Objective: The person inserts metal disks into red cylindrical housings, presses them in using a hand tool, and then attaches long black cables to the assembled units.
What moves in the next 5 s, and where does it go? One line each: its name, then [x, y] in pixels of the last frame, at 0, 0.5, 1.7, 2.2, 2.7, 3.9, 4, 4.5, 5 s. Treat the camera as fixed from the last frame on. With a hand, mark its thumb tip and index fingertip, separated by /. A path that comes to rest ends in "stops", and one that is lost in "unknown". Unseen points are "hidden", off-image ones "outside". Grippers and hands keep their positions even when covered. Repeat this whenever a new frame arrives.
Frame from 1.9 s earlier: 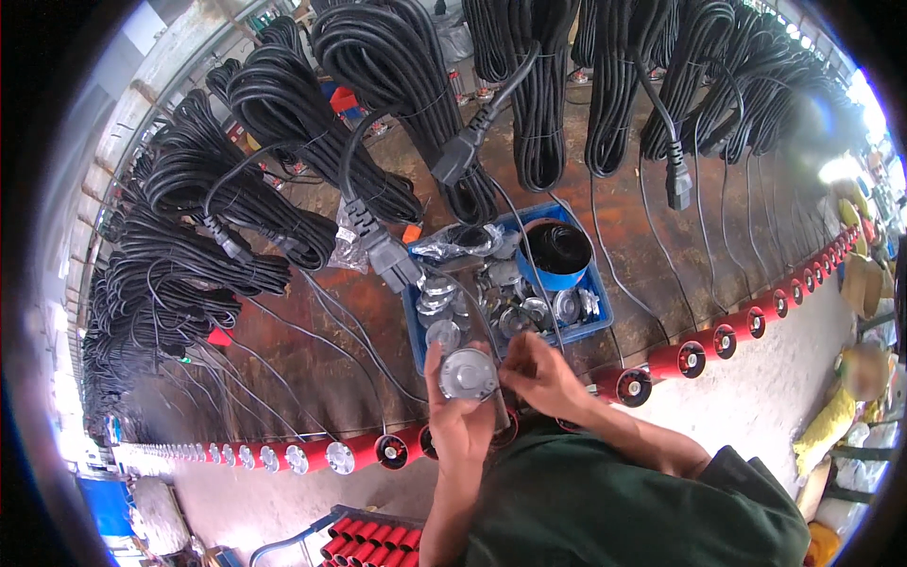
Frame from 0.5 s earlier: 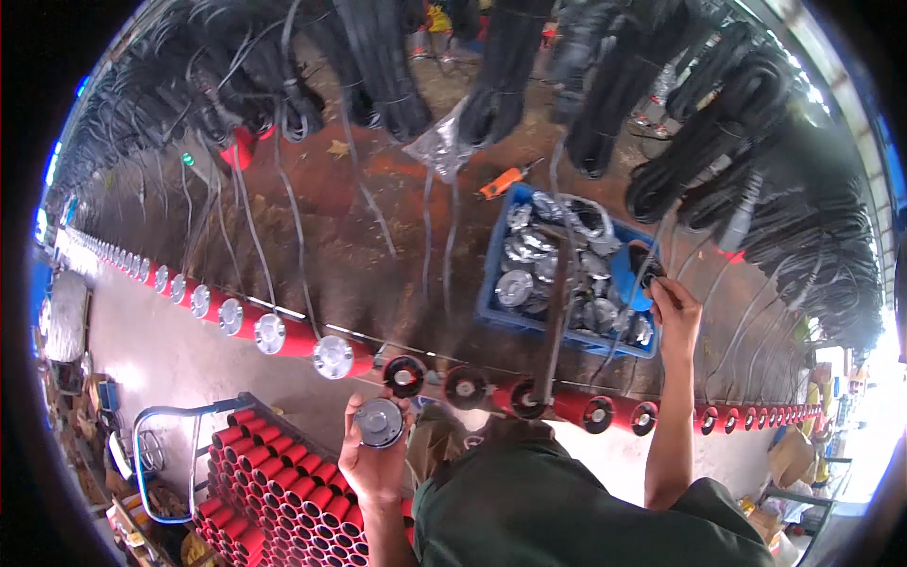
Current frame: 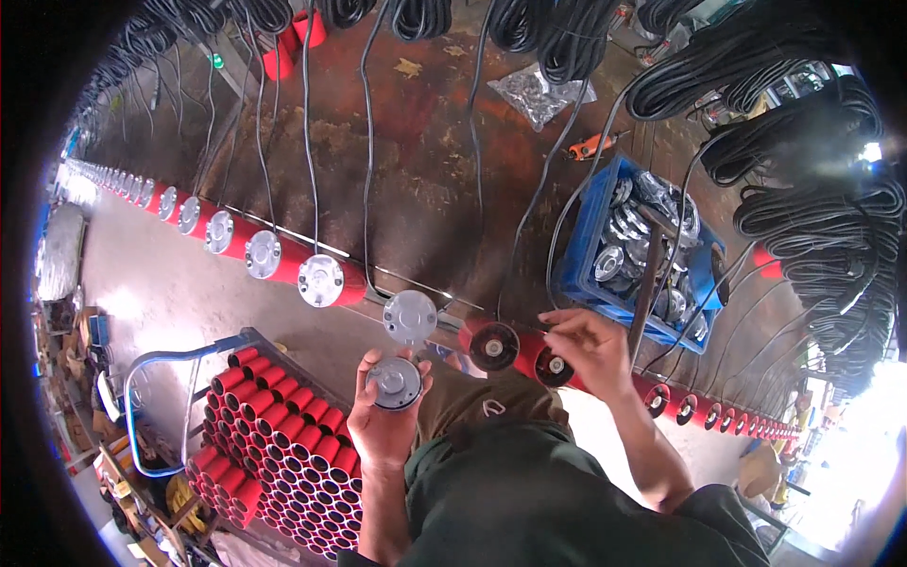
round silver metal end cap: [394, 383] [412, 399] [482, 391] [491, 352] [494, 349] [489, 346] [488, 348] [513, 356] [512, 352]
left hand: [371, 388]/[375, 355] [391, 402]/[395, 368] [458, 399]/[463, 368] [503, 380]/[469, 325] [506, 376]/[471, 323] [499, 365]/[467, 325] [500, 362]/[470, 324] [527, 371]/[480, 318] [527, 370]/[490, 321]
right hand: [551, 339]/[551, 333] [497, 356]/[493, 336] [504, 409]/[504, 384] [513, 350]/[510, 334] [524, 339]/[520, 320] [485, 309]/[488, 298] [473, 302]/[478, 296] [499, 316]/[486, 316] [501, 313]/[485, 313]

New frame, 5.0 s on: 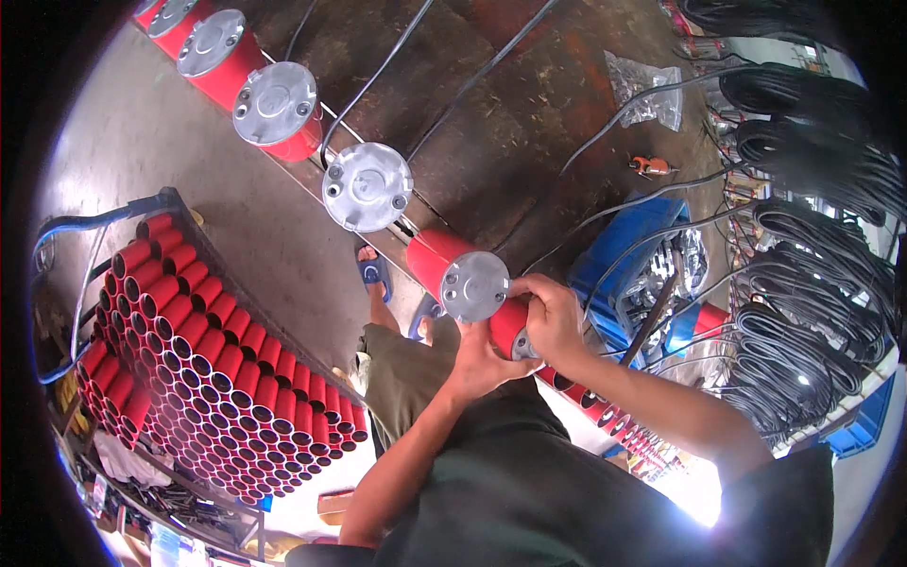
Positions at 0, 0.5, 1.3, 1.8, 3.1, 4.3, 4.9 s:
round silver metal end cap: [527, 344] [502, 340] [480, 305] [510, 318] [537, 339] [546, 334] [547, 337]
green-handled pliers: hidden hidden hidden hidden [593, 376] [572, 364] [565, 338]
left hand: [537, 368]/[505, 296] [517, 358]/[484, 291] [491, 335]/[456, 286] [517, 337]/[513, 286] [545, 357]/[545, 310] [549, 357]/[550, 305] [551, 356]/[552, 303]
right hand: [533, 301]/[513, 291] [504, 293]/[491, 291] [629, 313]/[640, 310] [723, 406]/[727, 394] [612, 398]/[600, 379] [603, 410]/[588, 377] [583, 425]/[575, 404]

